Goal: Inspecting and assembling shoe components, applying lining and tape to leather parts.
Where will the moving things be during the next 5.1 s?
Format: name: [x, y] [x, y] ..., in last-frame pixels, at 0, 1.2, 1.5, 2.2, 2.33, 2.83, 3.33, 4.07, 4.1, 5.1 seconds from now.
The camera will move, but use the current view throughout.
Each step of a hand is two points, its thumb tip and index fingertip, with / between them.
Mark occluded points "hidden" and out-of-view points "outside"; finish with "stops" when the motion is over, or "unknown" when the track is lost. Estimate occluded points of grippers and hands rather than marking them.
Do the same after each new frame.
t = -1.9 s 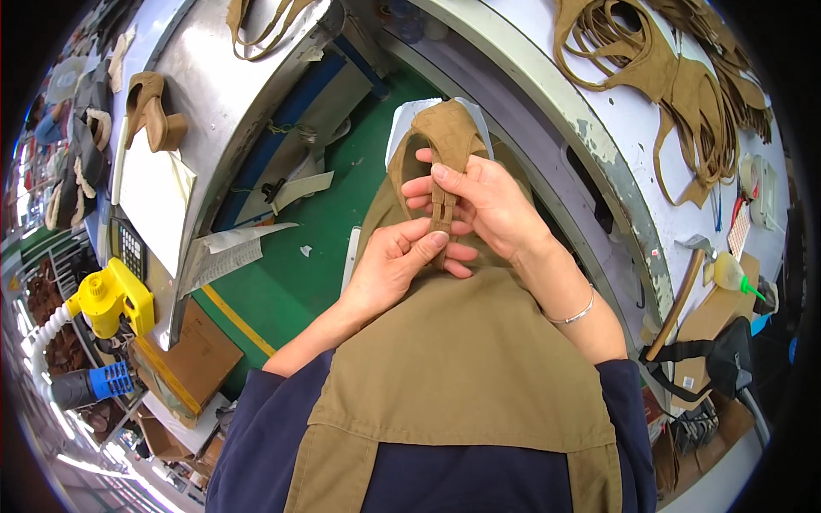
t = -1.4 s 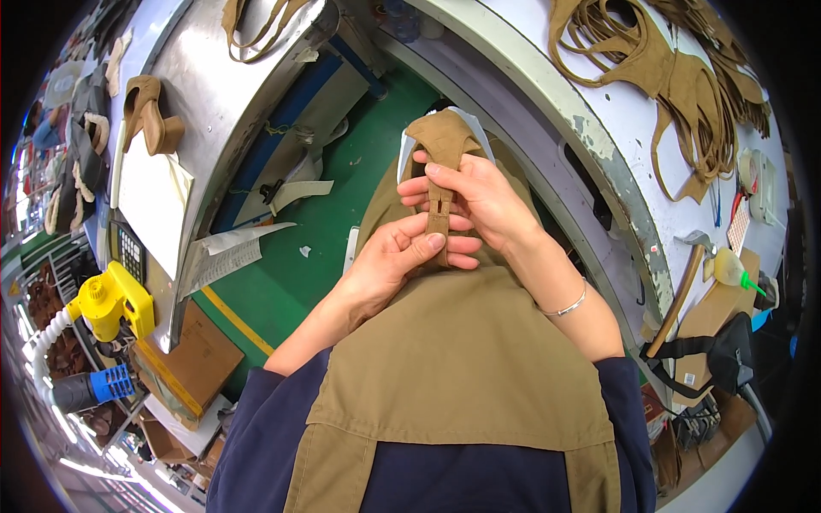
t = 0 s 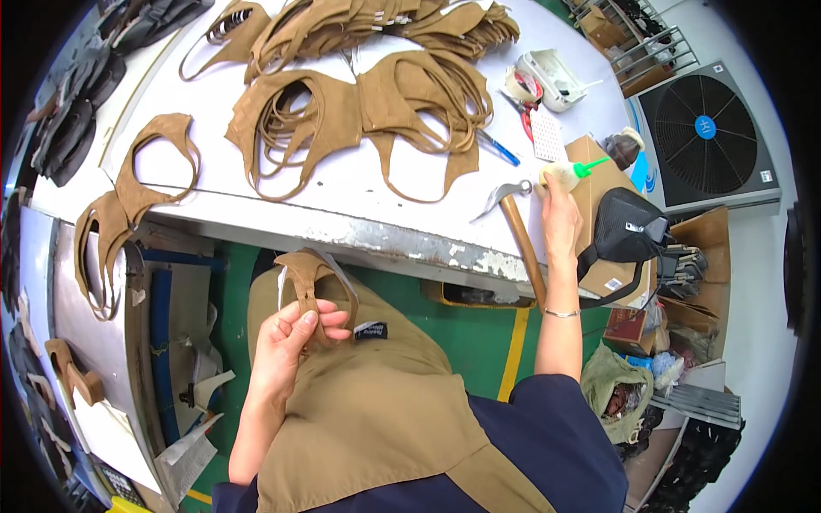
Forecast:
brown suede shoe upper: [304, 280] [295, 276] [290, 279] [298, 288] [300, 291] [293, 294] [290, 291] [300, 291] [301, 291] [311, 321]
masking tape roll: [554, 177] [415, 206] [326, 302] [340, 321] [346, 316] [330, 321] [369, 300] [311, 293] [309, 286] [286, 298]
left hand: [315, 312]/[330, 306] [307, 293]/[318, 286] [325, 294]/[331, 283] [319, 316]/[333, 307] [317, 316]/[340, 309] [326, 319]/[330, 317] [314, 312]/[329, 295] [321, 328]/[330, 328] [322, 328]/[331, 327] [298, 316]/[314, 324]
right hand: [544, 197]/[549, 179] [460, 185]/[452, 188] [376, 272]/[375, 268] [340, 320]/[320, 303] [347, 307]/[337, 296] [334, 314]/[322, 300] [351, 300]/[359, 290] [310, 300]/[324, 296] [310, 288]/[322, 289] [284, 298]/[292, 295]

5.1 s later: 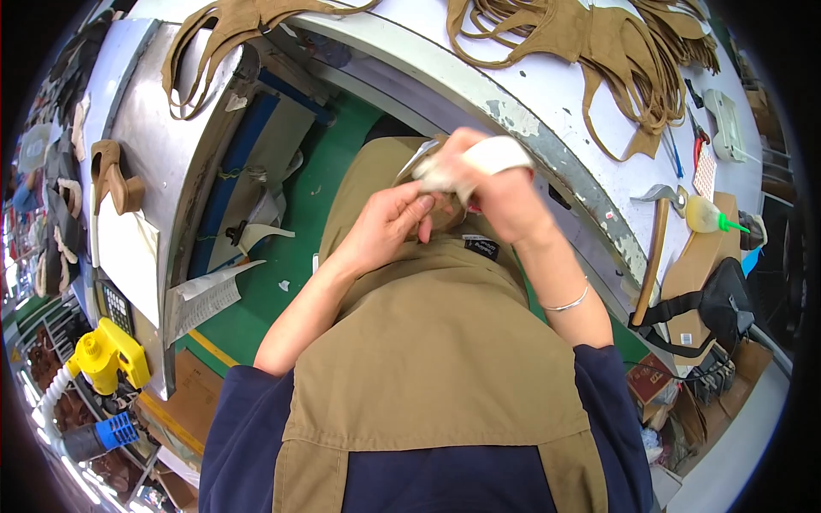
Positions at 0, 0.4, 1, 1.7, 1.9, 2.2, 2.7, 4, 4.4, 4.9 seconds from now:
brown suede shoe upper: [439, 205] [438, 219] [428, 155] [415, 157] [412, 162] [409, 158] [402, 148] [404, 147] [420, 169] [418, 171]
masking tape roll: [494, 159] [473, 164] [499, 154] [496, 190] [595, 142] [692, 192] [678, 197] stops
left hand: [429, 194]/[438, 210] [423, 193]/[438, 209] [433, 187]/[446, 190] [422, 200]/[433, 200] [417, 199]/[427, 180] [427, 214]/[431, 174] [434, 222]/[419, 164] [430, 215]/[436, 206] [418, 206]/[408, 188] [416, 210]/[407, 187]
right hand: [444, 163]/[445, 166] [415, 173]/[433, 172] [475, 135]/[469, 147] [429, 175]/[449, 170] [591, 115]/[572, 109] [672, 164]/[666, 163] [568, 168]/[554, 161] [441, 197]/[436, 167] [437, 206]/[436, 190] [432, 210]/[433, 193]

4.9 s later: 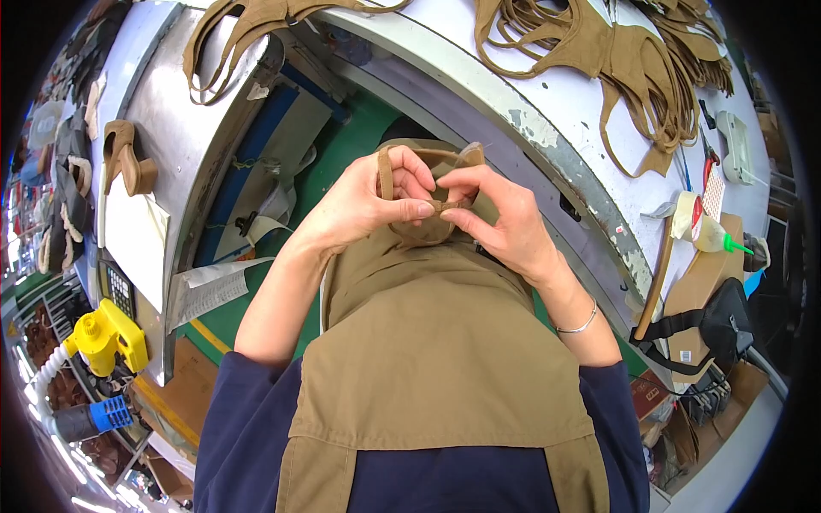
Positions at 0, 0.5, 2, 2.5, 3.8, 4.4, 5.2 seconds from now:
brown suede shoe upper: [439, 173] [435, 170] [412, 161] [417, 158] [428, 142] [382, 163] outside
left hand: [435, 212]/[427, 188] [432, 211]/[419, 183] [436, 224]/[456, 233] [429, 226]/[449, 247] [430, 231]/[443, 255] [298, 176]/[350, 194] [214, 91]/[217, 74]
right hand: [450, 213]/[452, 196] [441, 220]/[443, 206] [443, 167]/[406, 190] [423, 170]/[409, 181] [429, 174]/[418, 177] [489, 185]/[481, 177] [428, 6]/outside

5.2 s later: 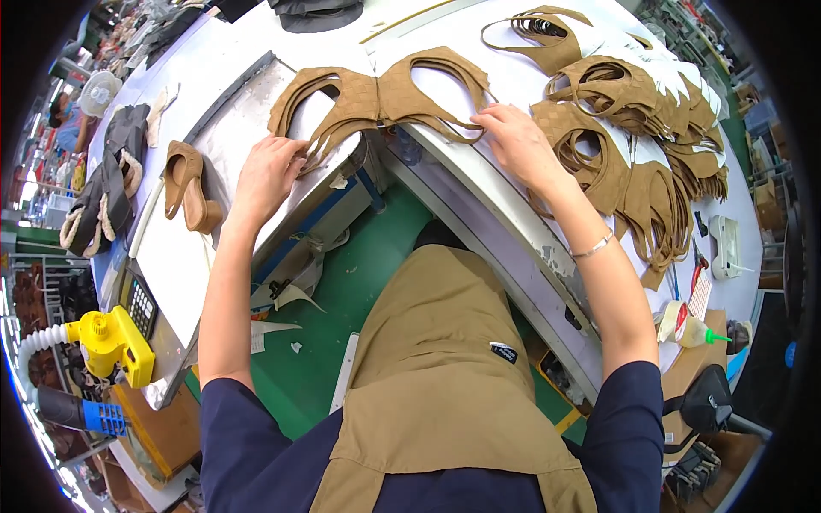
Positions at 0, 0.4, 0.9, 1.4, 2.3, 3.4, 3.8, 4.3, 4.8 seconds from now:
left hand: [298, 163]/[304, 148] [421, 218]/[435, 206] [545, 235]/[557, 205] [362, 287]/[407, 285] [410, 142]/[413, 137] [351, 131]/[333, 124] [350, 130]/[332, 118] [284, 118]/[275, 115] [296, 129]/[276, 107]
right hand: [493, 139]/[478, 124] [628, 222]/[639, 193] [635, 265]/[648, 242] [589, 189]/[587, 172] [434, 109]/[429, 100] [429, 109]/[423, 95] [427, 108]/[421, 94] [430, 109]/[425, 96] [433, 111]/[429, 97]

